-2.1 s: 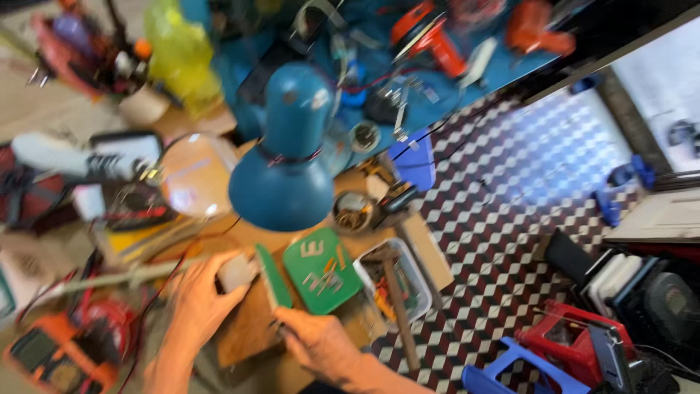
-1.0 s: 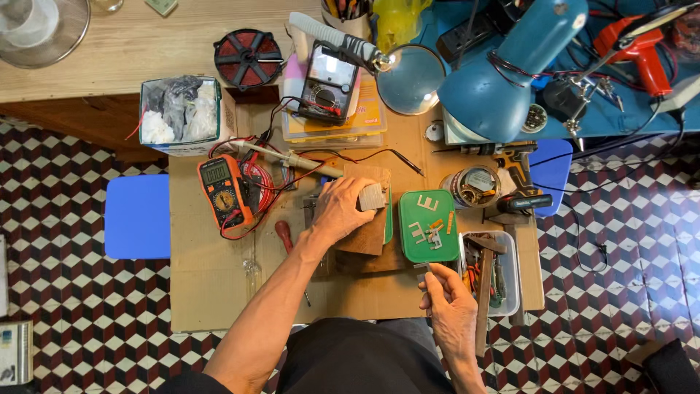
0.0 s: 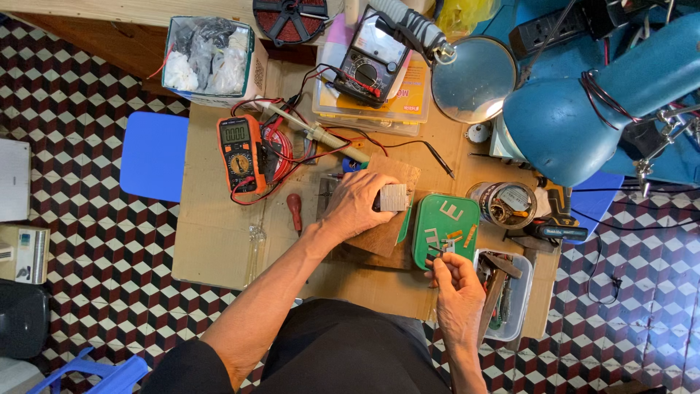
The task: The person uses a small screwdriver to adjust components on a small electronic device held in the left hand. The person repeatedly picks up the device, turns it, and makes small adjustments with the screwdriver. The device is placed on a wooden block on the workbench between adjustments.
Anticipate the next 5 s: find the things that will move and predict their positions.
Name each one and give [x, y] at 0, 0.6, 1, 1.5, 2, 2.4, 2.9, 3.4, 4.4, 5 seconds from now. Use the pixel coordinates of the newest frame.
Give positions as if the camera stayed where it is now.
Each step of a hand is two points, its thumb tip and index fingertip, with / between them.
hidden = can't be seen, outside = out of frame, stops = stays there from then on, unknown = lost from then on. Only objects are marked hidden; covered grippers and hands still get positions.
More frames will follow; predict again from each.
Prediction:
thin E-shaped metal lamination: [434, 253] [430, 258] [435, 261] [437, 257] [433, 244] [429, 227] [425, 218] stops
left hand: [392, 212]/[394, 184] [388, 209]/[391, 181] [402, 209]/[412, 177] [402, 214]/[409, 180] [404, 215]/[401, 185] [409, 214]/[401, 184] stops
right hand: [439, 262]/[437, 257] [433, 266]/[432, 260] [436, 266]/[435, 261] [441, 267]/[441, 261] [435, 253]/[436, 249] [432, 237]/[435, 234] [429, 228]/[431, 227] stops

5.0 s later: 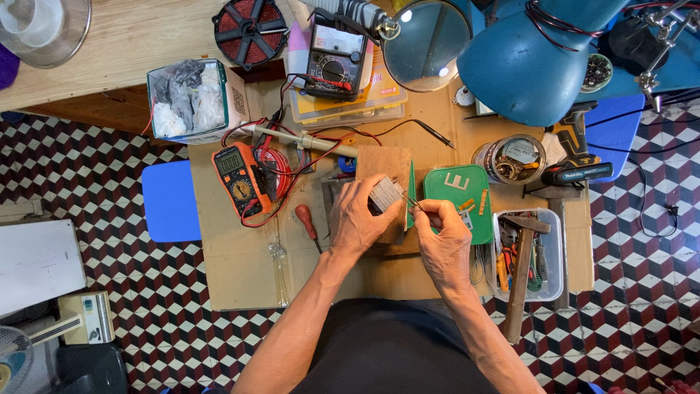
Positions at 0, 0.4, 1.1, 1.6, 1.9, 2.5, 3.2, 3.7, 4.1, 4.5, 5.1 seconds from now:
thin E-shaped metal lamination: [410, 200] [410, 200] [401, 192] [399, 191] [398, 191] [398, 190] [399, 190] [399, 191] [399, 190] [400, 191] [437, 210]
right hand: [417, 211]/[418, 209] [415, 210]/[418, 208] [406, 197]/[411, 195] [405, 198]/[409, 193] [404, 198]/[408, 193] [404, 198]/[408, 193] [404, 198]/[408, 193] [404, 198]/[409, 193] [404, 198]/[409, 193] [405, 198]/[409, 193] [439, 217]/[443, 217]

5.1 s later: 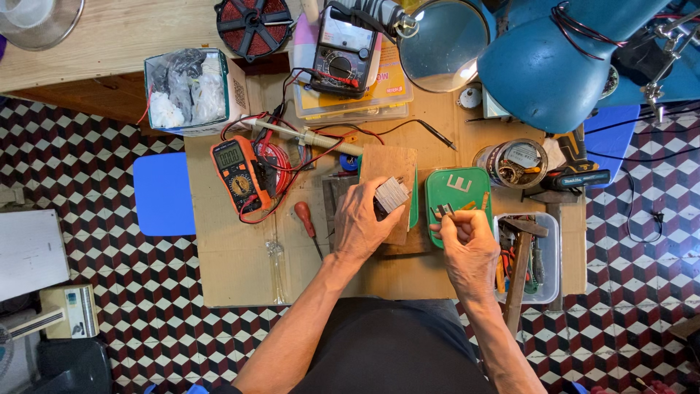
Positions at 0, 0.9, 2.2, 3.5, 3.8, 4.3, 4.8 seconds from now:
small transformer with grey laminated core: [390, 196] [385, 194] [392, 191] [376, 192] stops
thin E-shaped metal lamination: [442, 212] [435, 219] hidden [356, 232] [358, 230] [370, 222] [380, 215]
small knife with wooden handle: hidden hidden hidden [503, 255] [525, 253] [437, 258] [438, 237]
left hand: [401, 209]/[385, 179] [396, 207]/[380, 179] [401, 228]/[404, 191] [337, 225]/[363, 225] [339, 223]/[363, 220] [325, 203]/[341, 204] [370, 210]/[380, 201]
right hand: [444, 220]/[448, 219] [438, 228]/[439, 213] [434, 245]/[439, 225] [506, 245]/[505, 247] [541, 237]/[516, 229] [433, 227]/[415, 228] [425, 221]/[419, 232]

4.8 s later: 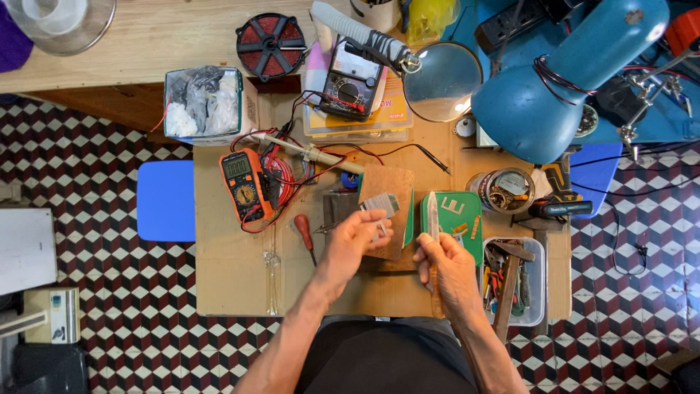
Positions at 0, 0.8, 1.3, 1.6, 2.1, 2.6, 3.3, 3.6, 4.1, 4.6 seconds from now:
small transformer with grey laminated core: [380, 205] [383, 212] [390, 224] stops
thin E-shaped metal lamination: [381, 229] [389, 246] hidden hidden hidden hidden hidden hidden hidden hidden
small knife with wooden handle: [434, 252] [417, 258] [421, 249] [418, 253] [412, 259] stops
left hand: [372, 223]/[382, 216] [373, 212]/[365, 189] [390, 236]/[385, 211] [393, 244]/[387, 208] stops
right hand: [423, 237]/[417, 247] [408, 248]/[405, 262] [422, 246]/[419, 227] [421, 246]/[412, 230] [414, 248]/[405, 230] [414, 248]/[405, 231] [413, 248]/[406, 232] [412, 247]/[405, 240] stops

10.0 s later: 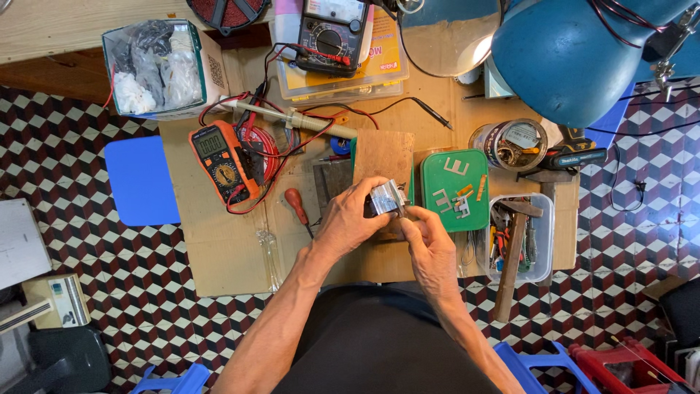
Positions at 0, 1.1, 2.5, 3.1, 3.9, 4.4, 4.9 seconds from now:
small transformer with grey laminated core: [384, 199] [385, 201] [383, 185] stops
small knife with wooden handle: [411, 230] [425, 223] [452, 232] [442, 225] [416, 212] stops
left hand: [390, 214]/[384, 182] [394, 216]/[385, 182] [387, 198]/[384, 166] [391, 202]/[386, 166] [392, 202]/[382, 168] stops
right hand: [406, 222]/[404, 212] [419, 220]/[418, 208] [448, 223]/[438, 220] [444, 216]/[430, 213] [409, 186]/[400, 167] [409, 184]/[400, 168] [405, 177]/[398, 163]

